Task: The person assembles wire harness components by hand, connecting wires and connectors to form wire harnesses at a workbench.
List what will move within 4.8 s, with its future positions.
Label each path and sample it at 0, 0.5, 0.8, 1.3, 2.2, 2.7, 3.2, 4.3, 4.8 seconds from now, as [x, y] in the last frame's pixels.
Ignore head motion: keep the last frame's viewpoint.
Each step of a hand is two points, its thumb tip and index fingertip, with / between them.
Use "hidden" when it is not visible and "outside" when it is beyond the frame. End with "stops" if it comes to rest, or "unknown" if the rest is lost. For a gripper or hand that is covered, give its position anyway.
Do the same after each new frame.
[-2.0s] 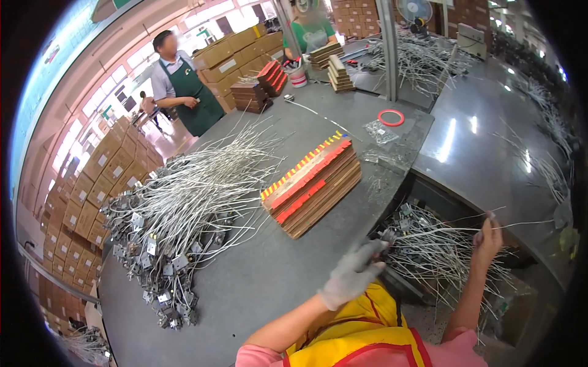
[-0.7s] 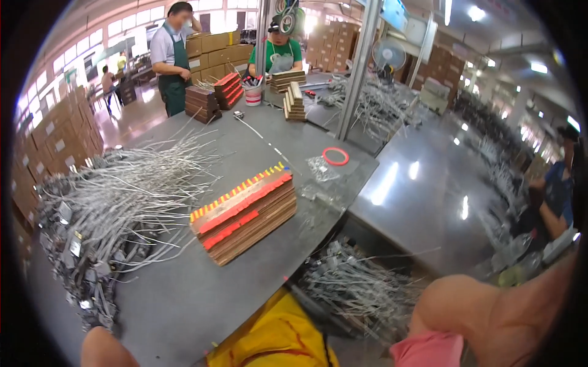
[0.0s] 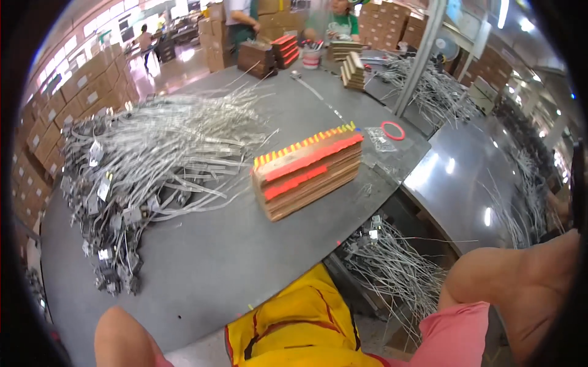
right hand: [515, 270]/[525, 266] [244, 240]/[214, 234] [200, 241]/[180, 231] [213, 208]/[210, 197] [224, 205]/[220, 185] [207, 230]/[203, 210] [194, 239]/[193, 233] [340, 221]/[352, 210] [347, 221]/[362, 206]

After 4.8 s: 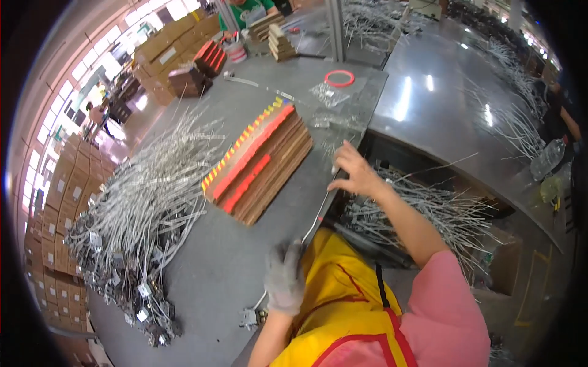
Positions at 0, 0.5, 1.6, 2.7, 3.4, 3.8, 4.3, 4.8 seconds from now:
small piece of red tape: [266, 158] [266, 158] [264, 162] [325, 214] [337, 219] [331, 201] [319, 193] [319, 211]
left hand: [296, 257]/[298, 243] [310, 240]/[314, 223] [315, 241]/[317, 222] [314, 241]/[314, 220] [310, 240]/[316, 221] [304, 236]/[308, 218] [304, 242]/[299, 228] [278, 274]/[280, 269]
right hand: [331, 189]/[339, 168] [333, 186]/[342, 167] [267, 155]/[272, 162] [327, 216]/[331, 220] [337, 221]/[338, 226] [338, 206]/[331, 209] [321, 219]/[317, 196] [321, 230]/[320, 212]

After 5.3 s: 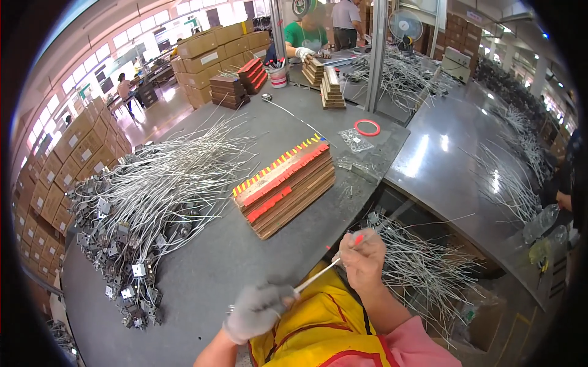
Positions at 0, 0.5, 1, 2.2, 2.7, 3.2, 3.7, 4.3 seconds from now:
metal thermostat with long silver wire: [331, 266] [360, 282] [425, 267] hidden hidden hidden hidden hidden
metal thermostat with long silver wire: hidden hidden hidden hidden [167, 261] [311, 281] [313, 251] [316, 257]
small piece of red tape: [358, 239] [377, 269] [476, 213] [386, 236] [370, 216] [350, 216] [337, 216] [341, 217]
left hand: [285, 302]/[294, 298] [296, 296]/[310, 289] [331, 294]/[338, 274] [134, 314]/[131, 298] [148, 327]/[139, 311] [234, 329]/[250, 318] [273, 300]/[278, 284] [313, 265]/[319, 250]
right hand: [343, 250]/[350, 242] [363, 269]/[368, 271] [470, 225]/[471, 211] [388, 239]/[384, 236] [365, 226]/[363, 215] [323, 273]/[330, 263] [332, 235]/[343, 216] [336, 237]/[345, 219]

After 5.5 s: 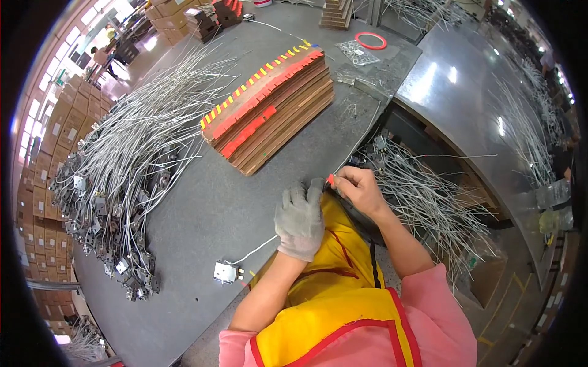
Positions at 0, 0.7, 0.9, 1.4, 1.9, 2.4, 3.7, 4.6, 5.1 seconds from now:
metal thermostat with long silver wire: [318, 193] [319, 192] [324, 195] [321, 199] [347, 196] [383, 229] hidden hidden hidden
metal thermostat with long silver wire: hidden hidden hidden hidden hidden hidden [128, 172] [102, 265] [298, 222]
small piece of red tape: [332, 180] [345, 179] [342, 166] [340, 177] [359, 165] hidden hidden [417, 155] [340, 165]
left hand: [312, 203]/[317, 182] [311, 207]/[322, 186] [313, 210]/[322, 190] [271, 232]/[271, 224] [295, 249]/[303, 247] [331, 266]/[339, 261] [129, 197]/[123, 186] [93, 323]/[83, 311] [219, 279]/[220, 266]
right hand: [335, 179]/[334, 185] [347, 184]/[340, 186] [344, 181]/[333, 172] [327, 199]/[329, 177] [342, 197]/[347, 175] [393, 196]/[405, 189] [446, 168]/[437, 171] [414, 157]/[411, 157] [328, 177]/[337, 149]

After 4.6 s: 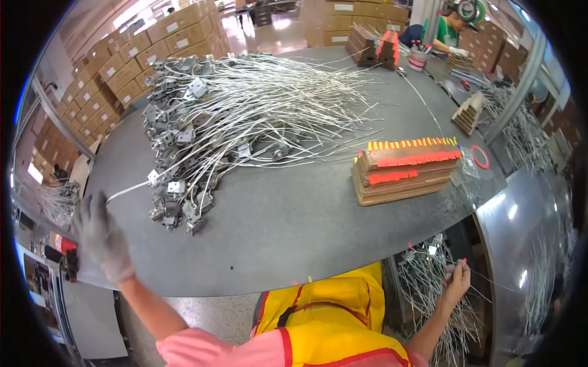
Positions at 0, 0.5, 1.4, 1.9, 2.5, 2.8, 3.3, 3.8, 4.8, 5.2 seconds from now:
metal thermostat with long silver wire: [165, 172] [380, 261] [396, 246] [394, 249] [394, 249] [396, 246] [400, 250] [415, 262] [465, 323] hidden
small piece of red tape: [463, 261] [441, 238] [425, 223] [407, 245] [404, 245] [412, 252] [424, 237] [452, 267] [499, 324] [443, 278]
left hand: [103, 209]/[103, 190] [288, 267]/[301, 257] [381, 257]/[394, 246] [385, 253]/[395, 244] [385, 257]/[398, 244] [384, 254]/[400, 243] [378, 259]/[391, 246] [344, 256]/[352, 250] [424, 305]/[434, 300] [392, 291]/[398, 285]
right hand: [460, 262]/[458, 261] [429, 242]/[444, 227] [411, 236]/[428, 225] [410, 247]/[403, 251] [406, 247]/[402, 251] [411, 256]/[403, 256] [411, 248]/[413, 234] [421, 260]/[432, 256] [485, 323]/[495, 316] [442, 280]/[433, 282]

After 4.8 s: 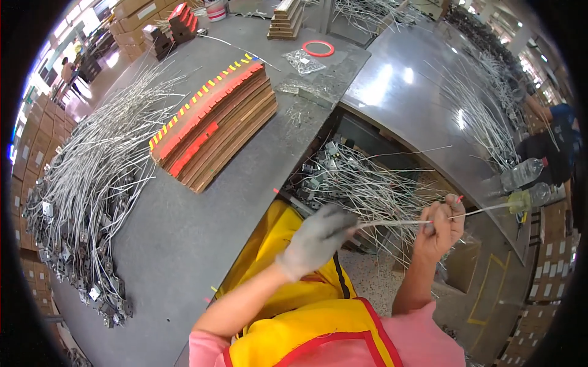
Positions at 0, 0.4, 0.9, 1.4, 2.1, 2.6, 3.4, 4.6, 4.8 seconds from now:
small piece of red tape: [460, 198] [361, 185] hidden hidden hidden hidden hidden hidden hidden
left hand: [348, 235]/[356, 222] [319, 232]/[319, 223] [306, 255]/[308, 247] [308, 263]/[313, 255] [302, 262]/[305, 255] [289, 268]/[291, 260] [293, 266]/[294, 259] [119, 273]/[106, 266] [117, 273]/[108, 267]
right hand: [440, 208]/[448, 191] [360, 188]/[353, 195] [328, 143]/[327, 140] [333, 194]/[347, 164] [347, 210]/[340, 179] [358, 185]/[368, 160] [377, 174]/[390, 152] [375, 180]/[391, 159] [376, 180]/[392, 160]

